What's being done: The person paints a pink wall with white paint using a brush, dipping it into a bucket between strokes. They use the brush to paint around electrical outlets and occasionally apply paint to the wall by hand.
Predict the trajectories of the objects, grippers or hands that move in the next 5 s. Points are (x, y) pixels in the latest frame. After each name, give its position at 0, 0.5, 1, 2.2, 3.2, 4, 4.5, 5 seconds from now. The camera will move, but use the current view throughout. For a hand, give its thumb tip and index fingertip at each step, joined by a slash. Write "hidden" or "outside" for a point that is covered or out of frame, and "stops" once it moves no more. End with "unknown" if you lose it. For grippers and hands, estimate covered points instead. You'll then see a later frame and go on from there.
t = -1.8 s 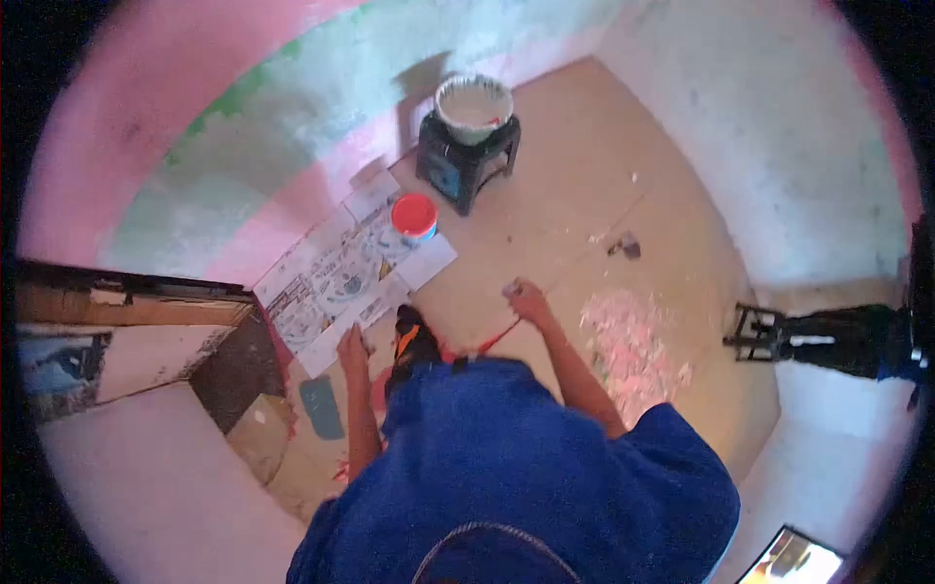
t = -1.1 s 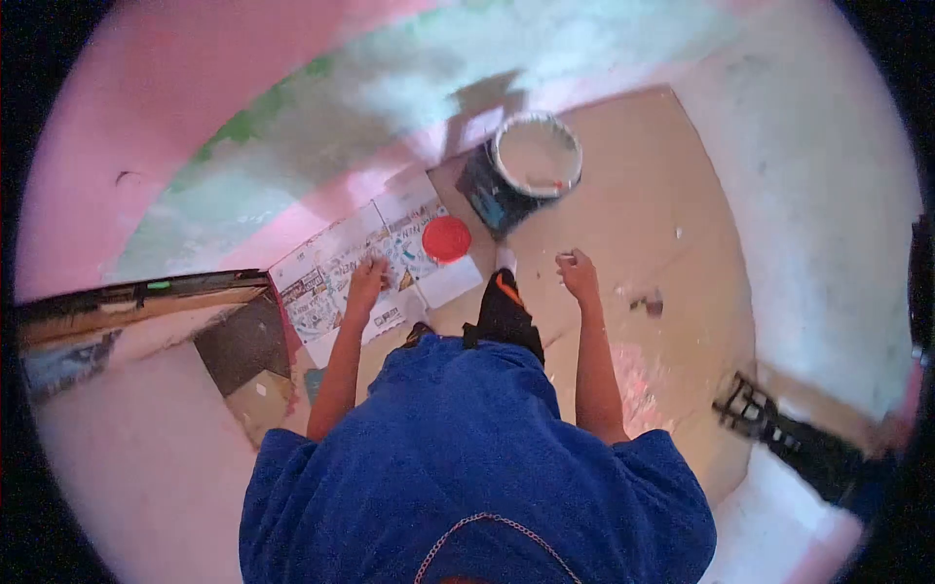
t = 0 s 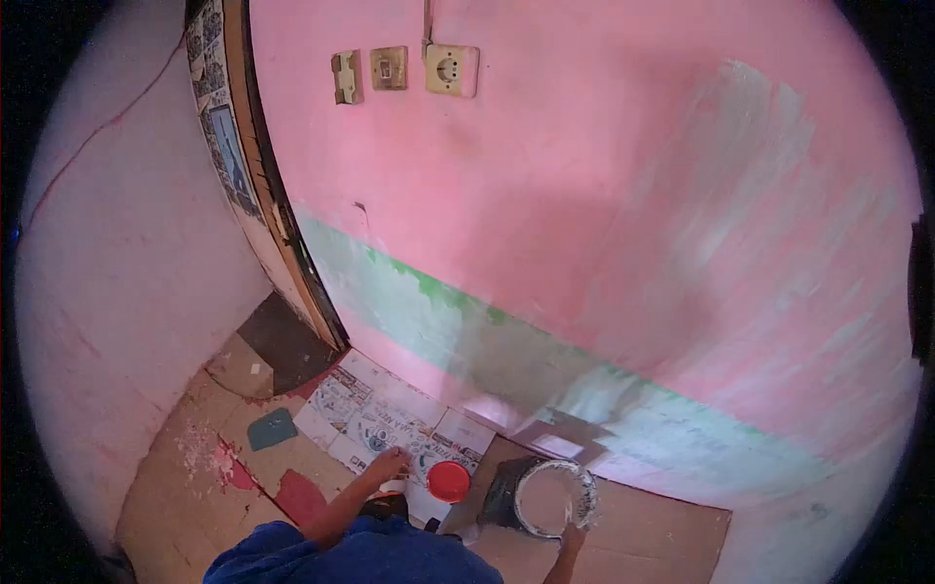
red-handled paintbrush: (570, 514) (570, 341) (522, 185) (517, 217) (610, 116) (511, 338) (572, 494) (568, 507)
left hand: (408, 455)/(410, 458) (445, 224)/(445, 226) (428, 166)/(425, 146) (398, 204)/(399, 188) (431, 241)/(436, 224) (439, 269)/(446, 257) (515, 480)/(525, 466) (515, 497)/(523, 479)
right hand: (565, 524)/(564, 530) (569, 374)/(563, 382) (482, 182)/(478, 188) (486, 226)/(505, 200) (556, 117)/(568, 131) (506, 353)/(513, 352) (564, 514)/(566, 516) (544, 530)/(552, 529)

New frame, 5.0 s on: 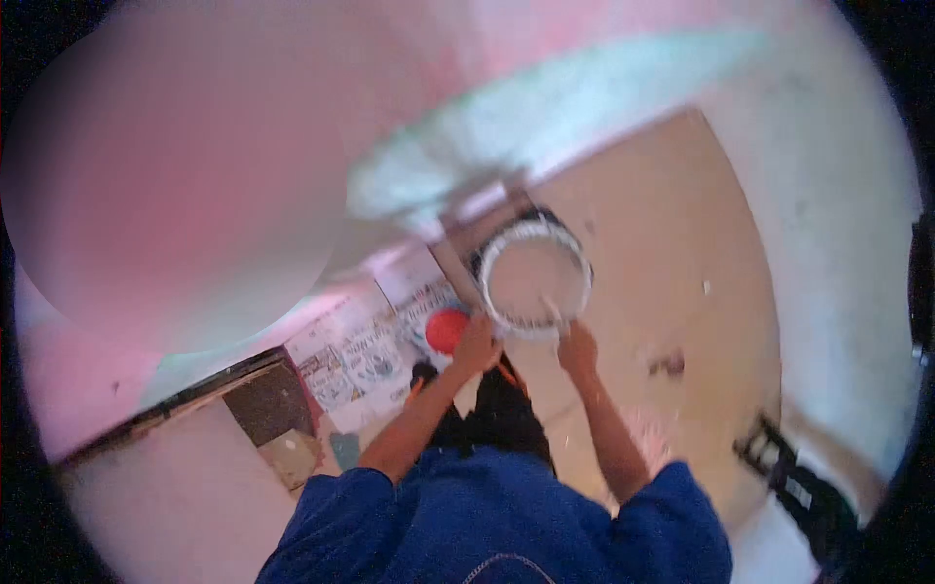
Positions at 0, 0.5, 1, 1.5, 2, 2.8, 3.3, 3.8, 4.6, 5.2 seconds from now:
red-handled paintbrush: (558, 317) (480, 231) hidden hidden hidden hidden hidden hidden (227, 561) hidden
left hand: (501, 338)/(487, 311) (426, 328)/(428, 293) unknown
right hand: (563, 335)/(568, 324) (512, 283)/(504, 254) unknown

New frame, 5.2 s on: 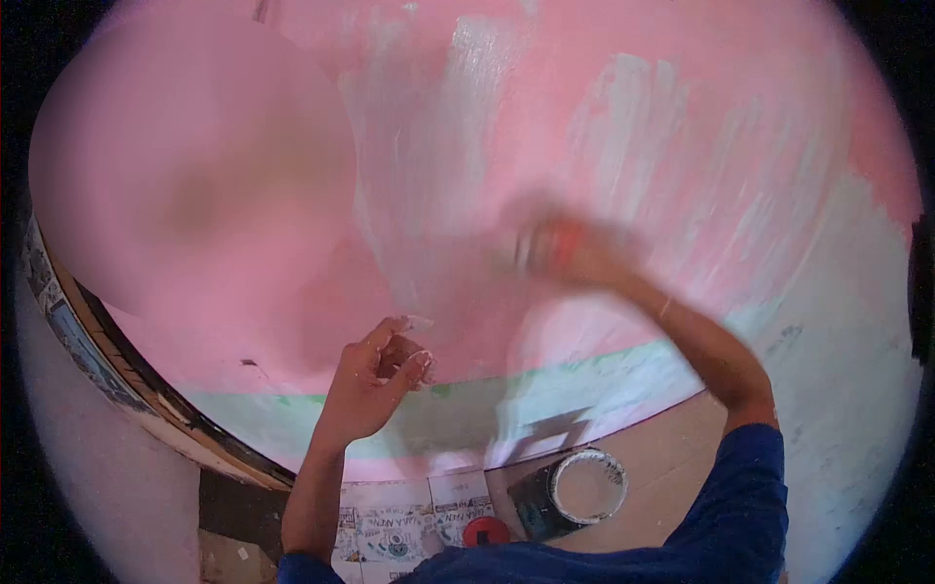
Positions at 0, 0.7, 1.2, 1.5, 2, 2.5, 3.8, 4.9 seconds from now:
red-handled paintbrush: (535, 247) (602, 482) (590, 490) (609, 488) (468, 337) (425, 361) (265, 325) (203, 313)
left hand: (423, 359)/(418, 334) (514, 445)/(515, 436) (566, 519)/(558, 508) (523, 498)/(513, 488) (356, 410)/(359, 403) (275, 274)/(252, 247) (237, 349)/(233, 321) (189, 359)/(181, 352)
right hand: (533, 252)/(528, 242) (582, 482)/(587, 478) (581, 489)/(587, 483) (610, 487)/(610, 484) (461, 344)/(471, 331) (418, 364)/(429, 353) (270, 336)/(255, 327) (206, 324)/(198, 312)

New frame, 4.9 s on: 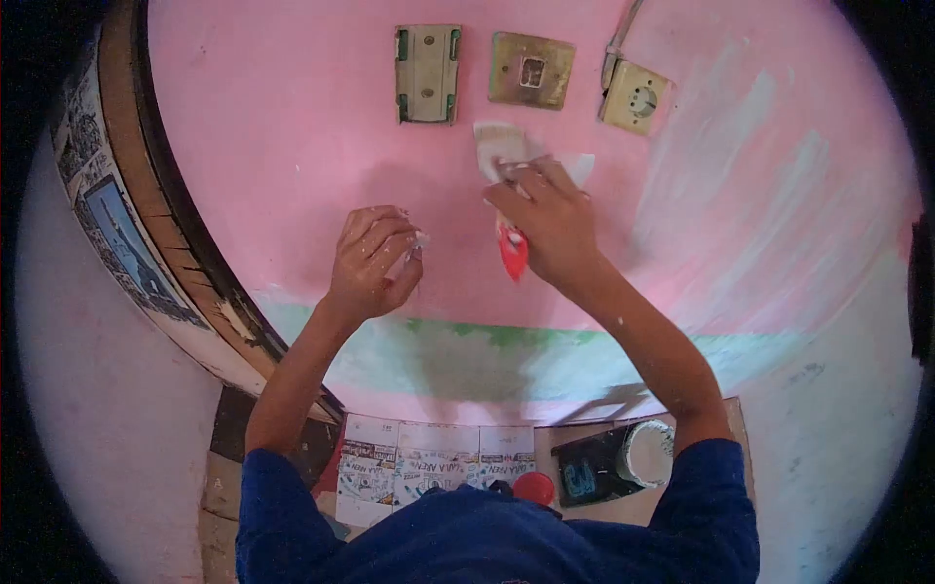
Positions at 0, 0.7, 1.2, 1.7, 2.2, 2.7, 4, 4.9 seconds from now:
red-handled paintbrush: (505, 197) (490, 246) (546, 196) (592, 276) (653, 244) (674, 462) (715, 382) (539, 358)
left hand: (410, 254)/(415, 241) (412, 258)/(414, 248) (418, 270)/(423, 261) (470, 280)/(481, 273) (605, 336)/(621, 327) (625, 449)/(619, 427) (584, 410)/(574, 390) (475, 416)/(471, 405)
right hand: (504, 212)/(495, 194) (498, 263)/(482, 250) (542, 219)/(534, 200) (588, 289)/(578, 278) (644, 259)/(646, 244) (668, 456)/(669, 458) (722, 383)/(719, 379) (541, 357)/(546, 356)

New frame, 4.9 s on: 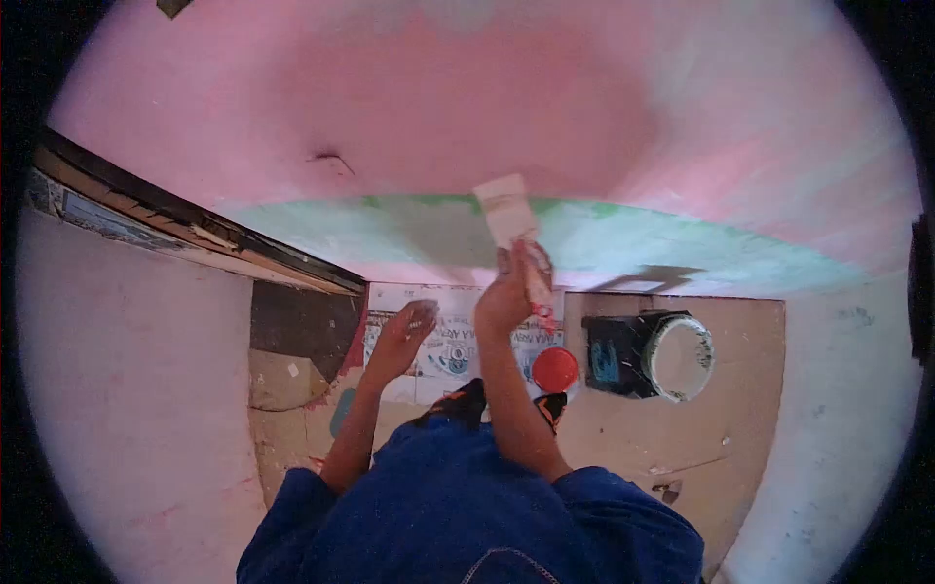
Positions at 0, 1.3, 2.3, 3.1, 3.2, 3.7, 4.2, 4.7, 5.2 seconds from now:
red-handled paintbrush: (520, 248) (428, 227) (601, 232) (699, 370) (684, 362) (675, 383) (738, 405) (835, 395) (806, 354)
left hand: (434, 324)/(432, 308) (364, 336)/(364, 328) (422, 322)/(426, 312) (636, 388)/(637, 376) (652, 391)/(651, 373) (653, 395)/(651, 369) (687, 363)/(687, 338) (763, 430)/(767, 385) (632, 344)/(631, 311)
right hand: (523, 247)/(533, 244) (411, 215)/(425, 215) (599, 238)/(601, 230) (695, 365)/(695, 366) (678, 358)/(680, 359) (676, 380)/(675, 379) (743, 402)/(737, 395) (839, 396)/(840, 385) (813, 354)/(814, 334)

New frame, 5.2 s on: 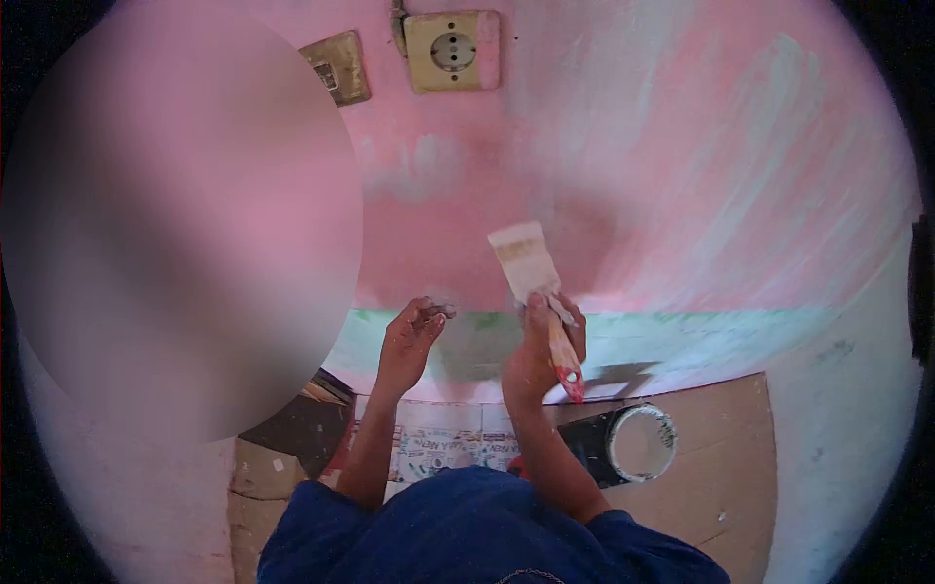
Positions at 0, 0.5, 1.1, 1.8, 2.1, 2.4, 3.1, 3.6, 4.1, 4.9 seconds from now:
red-handled paintbrush: (541, 302) (491, 289) (512, 248) (492, 336) (557, 251) (541, 328) (627, 331) (609, 353) (645, 446) (620, 337)
left hand: (438, 316)/(443, 306) (399, 326)/(404, 317) (402, 349)/(407, 339) (400, 357)/(406, 346) (403, 353)/(410, 342) (414, 354)/(421, 343) (452, 363)/(458, 354) (505, 387)/(511, 380) (569, 440)/(570, 434) (513, 421)/(513, 413)
right hand: (539, 298)/(550, 292) (485, 285)/(491, 290) (499, 258)/(519, 256) (497, 321)/(497, 322) (542, 261)/(548, 257) (545, 319)/(548, 322) (626, 316)/(630, 322) (611, 352)/(613, 352) (642, 444)/(645, 445) (615, 322)/(621, 325)

